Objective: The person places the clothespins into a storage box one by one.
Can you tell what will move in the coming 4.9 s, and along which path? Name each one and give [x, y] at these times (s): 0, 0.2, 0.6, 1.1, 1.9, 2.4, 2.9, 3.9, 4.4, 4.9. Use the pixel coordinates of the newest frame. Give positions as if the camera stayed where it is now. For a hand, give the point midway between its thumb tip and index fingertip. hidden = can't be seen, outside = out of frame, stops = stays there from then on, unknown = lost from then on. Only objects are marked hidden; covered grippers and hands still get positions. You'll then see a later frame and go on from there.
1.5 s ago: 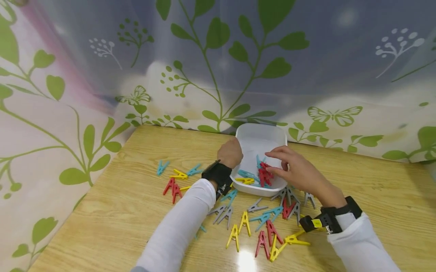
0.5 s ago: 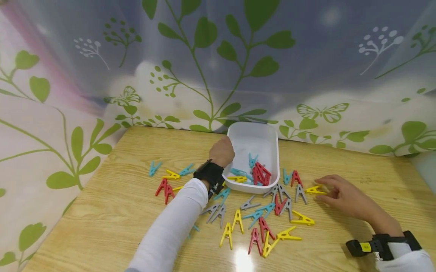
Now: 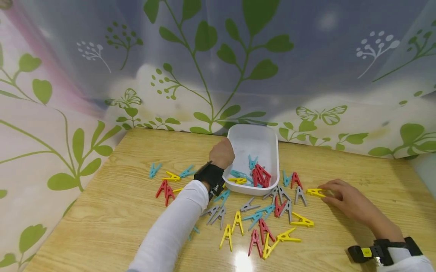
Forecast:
yellow clothespin: [315, 193] [316, 192] [296, 163] [263, 154] [237, 168] stops
gray clothespin: [300, 195] [300, 195] [300, 195] [300, 195] [300, 195] [300, 197] [300, 193] [263, 156] [253, 157] [247, 173]
right hand: [315, 190] [315, 188] [295, 167] [265, 158] [276, 163] [294, 189] [296, 201] [262, 162] [252, 162] [276, 160]

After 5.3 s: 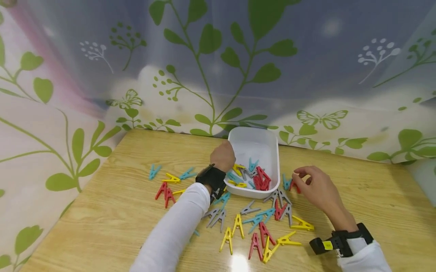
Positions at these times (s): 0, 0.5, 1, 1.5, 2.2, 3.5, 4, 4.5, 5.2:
red clothespin: [296, 185] [294, 183] [299, 184] [289, 163] [243, 161] stops
blue clothespin: [286, 183] [286, 183] [286, 183] [286, 183] hidden [286, 183] [288, 181] [283, 156] [243, 166]
right hand: [289, 172] [291, 187] [296, 189] [285, 168] [261, 157] [283, 178] [289, 180] [284, 160] [276, 161]

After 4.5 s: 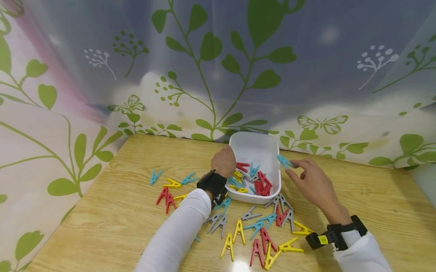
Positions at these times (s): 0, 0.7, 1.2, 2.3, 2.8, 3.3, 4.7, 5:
blue clothespin: [284, 161] [244, 171] hidden hidden hidden hidden hidden hidden
yellow clothespin: [303, 230] [303, 230] [303, 230] [301, 228] [294, 197] [267, 171] [247, 180] [247, 180]
gray clothespin: [288, 219] [288, 219] [288, 219] [288, 219] [288, 219] [288, 219] [294, 217] [299, 216]
right hand: [285, 165] [277, 166] [288, 189] [291, 224] [286, 194] [262, 170] [289, 218] [293, 220]

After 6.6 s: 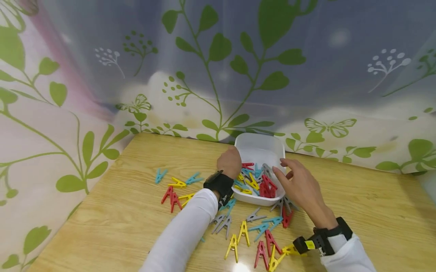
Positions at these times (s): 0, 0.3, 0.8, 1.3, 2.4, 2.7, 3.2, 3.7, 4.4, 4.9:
gray clothespin: [290, 204] [290, 204] [288, 205] [290, 202] [269, 154] [258, 175] [258, 175] [258, 175] [258, 175] hidden
red clothespin: [287, 218] [287, 218] [287, 218] [287, 218] [287, 218] [287, 218] [287, 218] [287, 219] [292, 222] [287, 185]
right hand: [274, 164] [283, 168] [287, 196] [289, 207] [272, 157] [273, 162] [291, 190] [286, 210] [291, 217] [287, 186]

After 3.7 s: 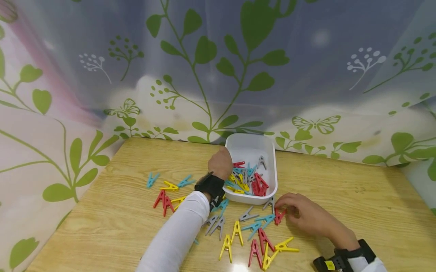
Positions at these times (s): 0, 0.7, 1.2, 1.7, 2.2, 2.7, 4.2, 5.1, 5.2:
red clothespin: [279, 216] [284, 219] [276, 183] [238, 180] stops
yellow clothespin: [285, 246] [285, 246] [285, 246] [285, 246] [285, 246] [285, 246] [274, 185] [245, 176] [245, 176]
right hand: [278, 207] [283, 214] [277, 184] [257, 164] [276, 186] [287, 215] [276, 186] [267, 193] [268, 199]

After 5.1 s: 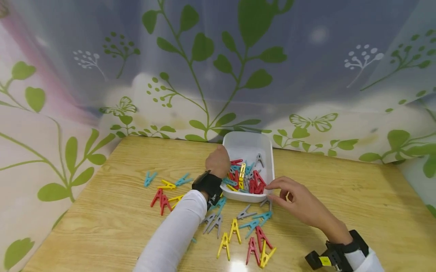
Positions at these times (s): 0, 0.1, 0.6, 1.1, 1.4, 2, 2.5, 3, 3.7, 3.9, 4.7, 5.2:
yellow clothespin: [266, 255] [266, 255] [266, 255] [266, 256] [266, 256] [267, 246] [263, 182] [246, 181] stops
red clothespin: [262, 237] [262, 237] [262, 237] [262, 237] [262, 237] [262, 237] [262, 237] [262, 237] [262, 237] [268, 241] [270, 245] [277, 192]
right hand: [265, 190] [266, 197] [266, 240] [265, 246] [268, 246] [268, 239] [266, 183] [259, 166] [265, 225] [264, 237] [261, 242] [267, 190]

